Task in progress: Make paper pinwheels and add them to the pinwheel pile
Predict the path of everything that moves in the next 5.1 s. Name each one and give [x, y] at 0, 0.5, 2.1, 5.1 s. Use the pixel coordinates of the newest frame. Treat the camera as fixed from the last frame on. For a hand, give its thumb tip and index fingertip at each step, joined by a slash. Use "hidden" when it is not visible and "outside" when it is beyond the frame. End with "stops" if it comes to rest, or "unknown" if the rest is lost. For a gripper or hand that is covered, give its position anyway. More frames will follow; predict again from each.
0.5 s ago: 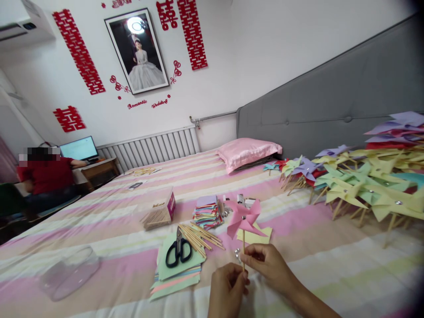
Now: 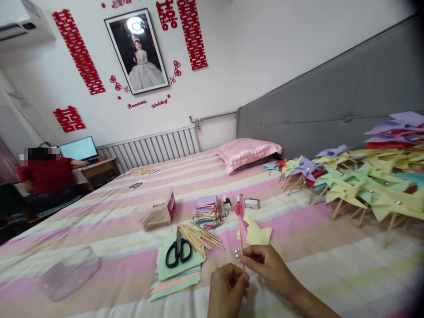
pink paper pinwheel: [240, 221] [243, 223] [234, 223] [316, 174]
right hand: [241, 257]/[242, 265] [241, 257]/[242, 266] [239, 261]/[239, 265] [297, 251]/[302, 263]

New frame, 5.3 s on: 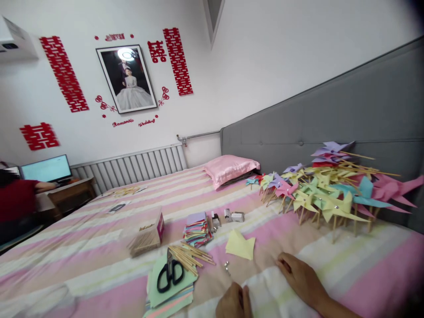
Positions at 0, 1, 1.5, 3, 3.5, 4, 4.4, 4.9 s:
yellow paper square with diagonal cuts: [240, 246] [240, 246] [240, 246] [240, 246] [235, 238] [230, 232] [227, 227] [227, 229]
left hand: [241, 287]/[244, 297] [239, 289]/[245, 301] [240, 289]/[244, 301] [240, 291]/[244, 305] [212, 236]/[214, 247] [209, 219]/[211, 228] [210, 223]/[212, 231] [214, 224]/[215, 233]
right hand: [280, 262]/[282, 269] [279, 260]/[281, 268] [280, 259]/[282, 268] [272, 252]/[276, 263] unknown

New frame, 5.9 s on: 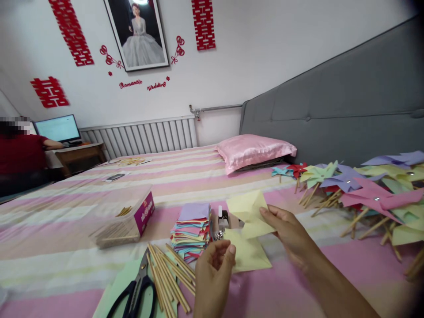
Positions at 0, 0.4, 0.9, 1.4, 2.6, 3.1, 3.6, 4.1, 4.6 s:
yellow paper square with diagonal cuts: [250, 215] [245, 262] [238, 254] [220, 245] [223, 247] [228, 249] [227, 249] [226, 253] [228, 256]
left hand: [234, 244]/[232, 244] [231, 246]/[233, 247] [238, 253]/[248, 262] [224, 241]/[232, 241] [227, 244]/[231, 244] [231, 248]/[235, 254] [229, 247]/[235, 248] [221, 240]/[234, 248] [227, 247]/[236, 251]
right hand: [260, 207]/[251, 210] [245, 249]/[244, 255] [239, 242]/[232, 213] [237, 261]/[231, 254] [251, 277]/[230, 245] [254, 261]/[238, 248] [242, 269]/[236, 260] [238, 264]/[241, 269] [243, 266]/[246, 266]

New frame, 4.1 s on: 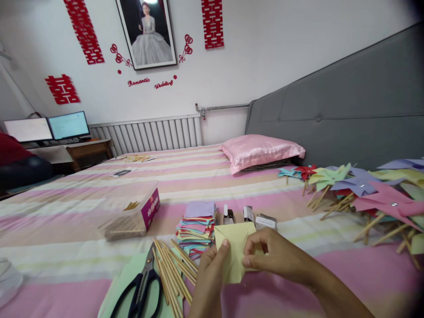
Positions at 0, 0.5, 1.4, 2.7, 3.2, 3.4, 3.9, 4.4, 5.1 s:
yellow paper square with diagonal cuts: [235, 250] [236, 253] [236, 253] [234, 244] [245, 251] [248, 259] [243, 258] [229, 247] [227, 244]
left hand: [229, 237]/[241, 246] [235, 244]/[243, 249] [235, 242]/[242, 245] [235, 241]/[227, 230] [227, 240]/[233, 243] [241, 252]/[244, 260] [242, 256]/[243, 250] [225, 245]/[225, 236] [230, 244]/[232, 238]
right hand: [245, 262]/[249, 267] [250, 264]/[254, 264] [247, 260]/[252, 265] [236, 244]/[235, 219] [250, 247]/[240, 220] [255, 256]/[240, 224] [248, 255]/[238, 220] [255, 269]/[243, 253] [238, 259]/[238, 259]

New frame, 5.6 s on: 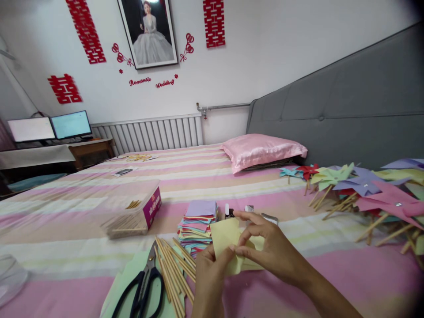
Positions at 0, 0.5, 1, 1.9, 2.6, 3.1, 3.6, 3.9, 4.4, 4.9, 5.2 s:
yellow paper square with diagonal cuts: [230, 244] [231, 245] [233, 246] [223, 235] [231, 241] [244, 254] [246, 265] [245, 264] [223, 247] stops
left hand: [235, 242]/[238, 241] [238, 243]/[242, 244] [240, 244]/[245, 245] [225, 238]/[222, 232] [232, 240]/[234, 239] [234, 243]/[239, 253] [253, 265]/[254, 259] [250, 263]/[250, 256] [222, 244]/[221, 237] stops
right hand: [238, 248]/[240, 250] [238, 246]/[242, 247] [240, 249]/[244, 236] [235, 245]/[230, 238] [234, 239]/[237, 243] [252, 249]/[254, 249] [258, 266]/[267, 265] [251, 264]/[255, 264] [249, 233]/[249, 226] [249, 257]/[247, 255] [248, 259]/[249, 256]

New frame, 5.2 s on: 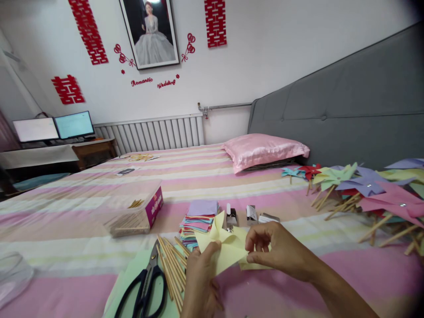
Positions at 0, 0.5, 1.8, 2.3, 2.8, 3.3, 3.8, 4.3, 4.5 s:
yellow paper square with diagonal cuts: [223, 245] [222, 243] [220, 244] [223, 244] [226, 243] [228, 244] [230, 245] stops
left hand: [223, 241]/[222, 236] [222, 240]/[219, 238] [222, 241]/[221, 237] [224, 240]/[223, 242] [229, 241]/[230, 244] [231, 240]/[230, 243] [235, 242]/[234, 249] [238, 243]/[238, 251] [239, 243]/[238, 250]
right hand: [250, 258]/[250, 255] [249, 253]/[246, 251] [245, 251]/[237, 249] [241, 250]/[236, 251] [237, 248]/[233, 242] [239, 244]/[228, 248] [239, 241]/[236, 233] [242, 241]/[240, 237] [240, 242]/[239, 239]

